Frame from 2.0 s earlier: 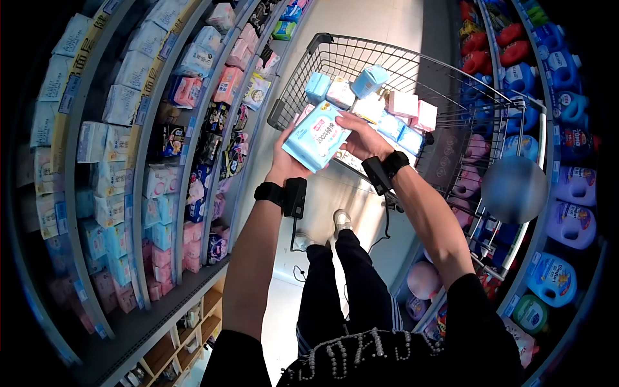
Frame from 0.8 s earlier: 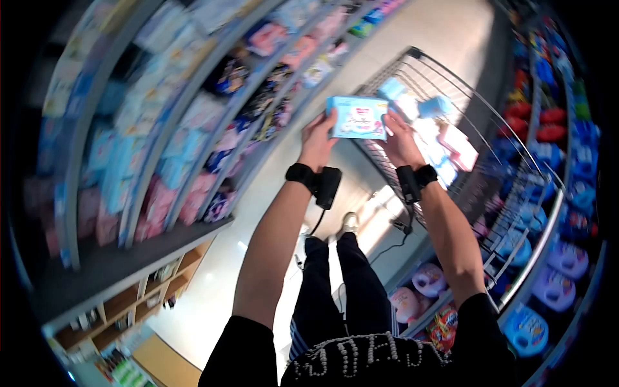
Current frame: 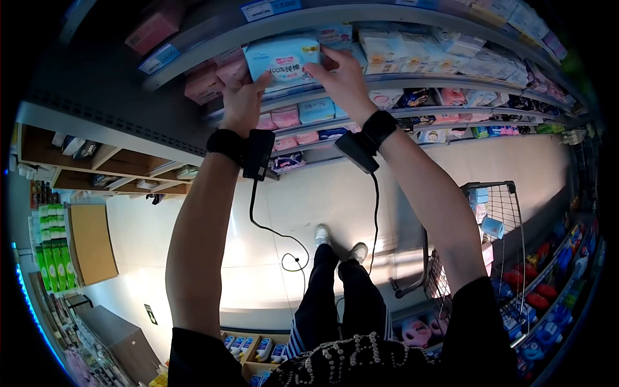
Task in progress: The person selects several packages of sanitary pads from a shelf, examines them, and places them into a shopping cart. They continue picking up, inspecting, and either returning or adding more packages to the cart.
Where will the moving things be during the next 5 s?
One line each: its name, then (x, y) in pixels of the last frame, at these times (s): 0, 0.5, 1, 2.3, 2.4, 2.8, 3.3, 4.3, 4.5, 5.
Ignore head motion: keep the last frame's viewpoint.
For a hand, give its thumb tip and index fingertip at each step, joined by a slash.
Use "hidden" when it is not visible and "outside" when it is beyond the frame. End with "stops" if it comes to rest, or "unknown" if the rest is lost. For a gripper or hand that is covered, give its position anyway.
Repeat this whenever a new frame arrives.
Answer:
light blue sanitary pad pack: (283, 61) (273, 45) stops
light blue sanitary pad pack: (492, 227) (492, 227) (492, 227) (493, 227) (493, 226) (500, 225) (483, 205) (447, 183) (446, 181) (441, 182)
left hand: (268, 71)/(264, 57) (254, 51)/(250, 50) (289, 71)/(292, 64) (486, 222)/(485, 220) (486, 223)/(485, 220) (491, 212)/(484, 213) (488, 198)/(481, 197) (432, 171)/(433, 162) (430, 170)/(432, 162) (423, 165)/(425, 165)
right hand: (311, 66)/(317, 46) (292, 46)/(291, 28) (369, 93)/(361, 93) (494, 227)/(496, 233) (497, 227)/(501, 233) (514, 227)/(507, 217) (501, 208)/(495, 201) (471, 191)/(466, 180) (469, 189)/(464, 179) (462, 189)/(458, 180)

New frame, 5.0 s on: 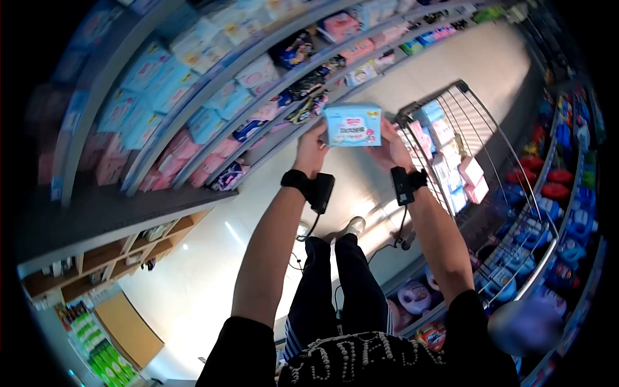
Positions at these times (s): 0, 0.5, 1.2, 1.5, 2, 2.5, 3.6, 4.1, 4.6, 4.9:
light blue sanitary pad pack: (353, 126) (170, 132) (119, 123) stops
light blue sanitary pad pack: (429, 113) (429, 113) (429, 113) (429, 113) (429, 113) (429, 113) (445, 119) (413, 126) (349, 126) (302, 120)
left hand: (321, 120)/(328, 117) (173, 144)/(174, 130) (114, 142)/(112, 137) (125, 144)/(122, 145) (272, 140)/(272, 137) (445, 138)/(442, 134) (424, 127)/(414, 119) (404, 105)/(402, 111) (336, 122)/(333, 123) (289, 110)/(291, 112)
right hand: (381, 121)/(374, 113) (194, 115)/(202, 88) (136, 114)/(132, 97) (147, 115)/(150, 108) (346, 122)/(339, 123) (453, 156)/(451, 154) (462, 119)/(455, 121) (438, 134)/(431, 111) (358, 119)/(356, 108) (326, 122)/(331, 114)

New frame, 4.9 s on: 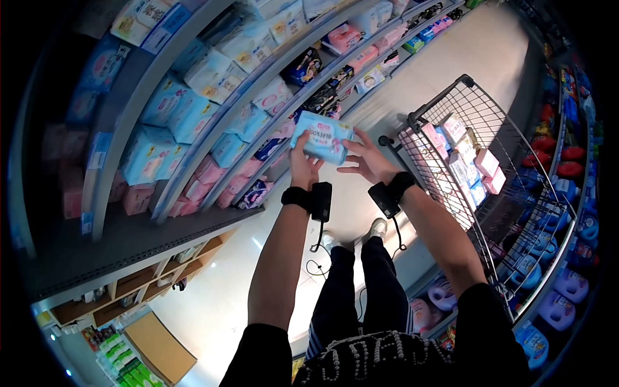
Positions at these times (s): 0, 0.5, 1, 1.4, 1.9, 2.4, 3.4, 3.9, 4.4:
light blue sanitary pad pack: (322, 137) (324, 127) (319, 127) (299, 132) (186, 118) (162, 120) (167, 120) stops
left hand: (310, 131)/(311, 132) (293, 134)/(301, 128) (290, 135)/(296, 127) (271, 141)/(277, 135) (177, 148)/(171, 137) (161, 150)/(156, 142) (167, 151)/(173, 150) (254, 154)/(259, 152) (419, 138)/(418, 136)
right hand: (346, 139)/(349, 129) (349, 123)/(344, 113) (348, 122)/(341, 111) (324, 126)/(322, 116) (200, 125)/(190, 84) (169, 130)/(159, 91) (180, 122)/(174, 85) (307, 147)/(307, 133) (476, 166)/(473, 162)

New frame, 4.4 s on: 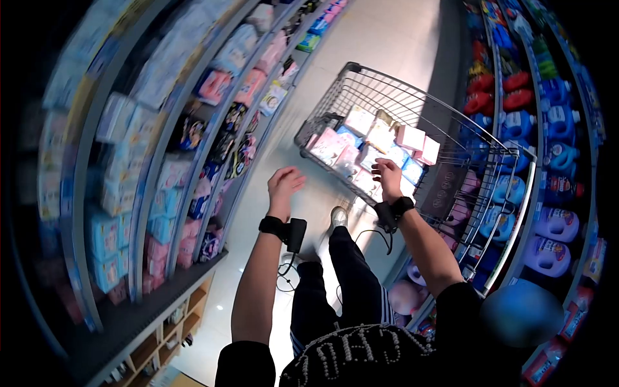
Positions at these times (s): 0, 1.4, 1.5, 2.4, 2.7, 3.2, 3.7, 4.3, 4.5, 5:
white pad pack with blue mountain print: (348, 159) (267, 175) (244, 175) (161, 124) (159, 108) (145, 24) hidden hidden hidden hidden
left hand: (293, 170)/(295, 166) (260, 186)/(253, 174) (248, 199)/(234, 183) (129, 169)/(144, 138) (129, 155)/(145, 124) (101, 56)/(122, 43) unknown
right hand: (380, 161)/(375, 158) (297, 172)/(294, 157) (270, 165)/(273, 148) (175, 33)/(153, 62) (165, 25)/(151, 41) outside unknown

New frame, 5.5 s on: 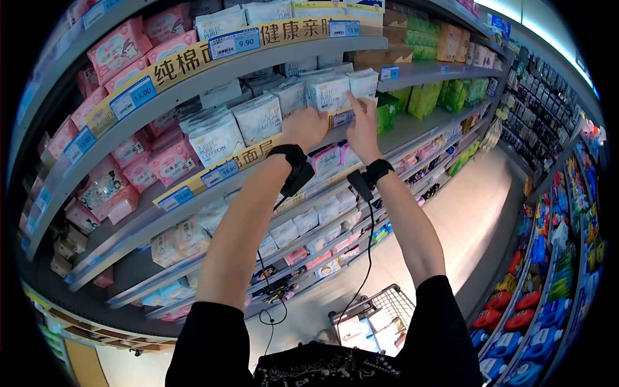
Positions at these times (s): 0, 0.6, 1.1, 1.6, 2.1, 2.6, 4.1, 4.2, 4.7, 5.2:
white pad pack with blue mountain print: (329, 93) (276, 184) (276, 184) (276, 184) (276, 184) (276, 184) hidden hidden hidden hidden
white floral sanitary pad pack: (376, 320) (376, 320) (376, 320) (376, 320) (375, 318) (373, 321) (272, 332) (269, 331) (217, 300) (169, 257)
left hand: (319, 117)/(312, 118) (336, 308)/(338, 305) (356, 333)/(356, 332) (345, 322)/(344, 317) (347, 321)/(346, 320) (340, 325)/(339, 321) (245, 334)/(255, 330) (243, 333)/(253, 329) (198, 315)/(202, 300) (159, 284)/(150, 260)
right hand: (356, 118)/(350, 92) (365, 323)/(365, 321) (367, 365)/(367, 363) (378, 340)/(379, 340) (378, 320)/(394, 309) (381, 323)/(379, 322) (273, 344)/(276, 330) (269, 344)/(271, 330) (210, 316)/(215, 296) (167, 281)/(165, 257)

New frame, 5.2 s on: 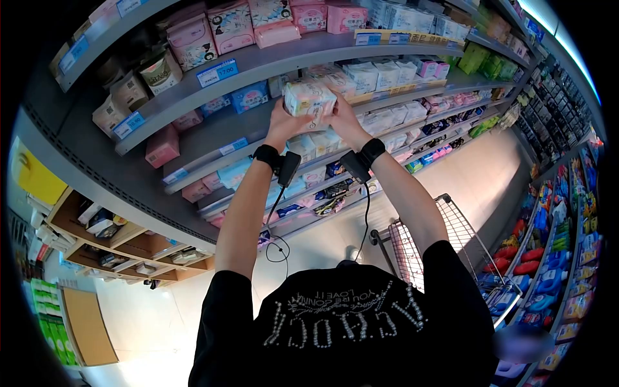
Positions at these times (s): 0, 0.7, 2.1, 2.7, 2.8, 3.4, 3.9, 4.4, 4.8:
white floral sanitary pad pack: (309, 101) (302, 87) (307, 92) (304, 97) stops
white floral sanitary pad pack: (434, 248) (434, 248) (434, 248) (434, 248) (434, 248) (434, 248) (435, 245) (436, 228) (413, 209)
left hand: (311, 116)/(293, 96) (306, 102)/(293, 84) (307, 108)/(294, 99) (363, 209)/(363, 206) (378, 217)/(376, 215) (421, 228)/(419, 228) (415, 218)/(412, 219) (420, 215)/(416, 214) (419, 206)/(406, 195)
right hand: (323, 114)/(325, 90) (314, 88)/(320, 70) (323, 111)/(313, 86) (400, 224)/(399, 215) (414, 237)/(416, 230) (431, 265)/(431, 263) (431, 239)/(441, 244) (444, 226)/(442, 231) (419, 202)/(420, 203)

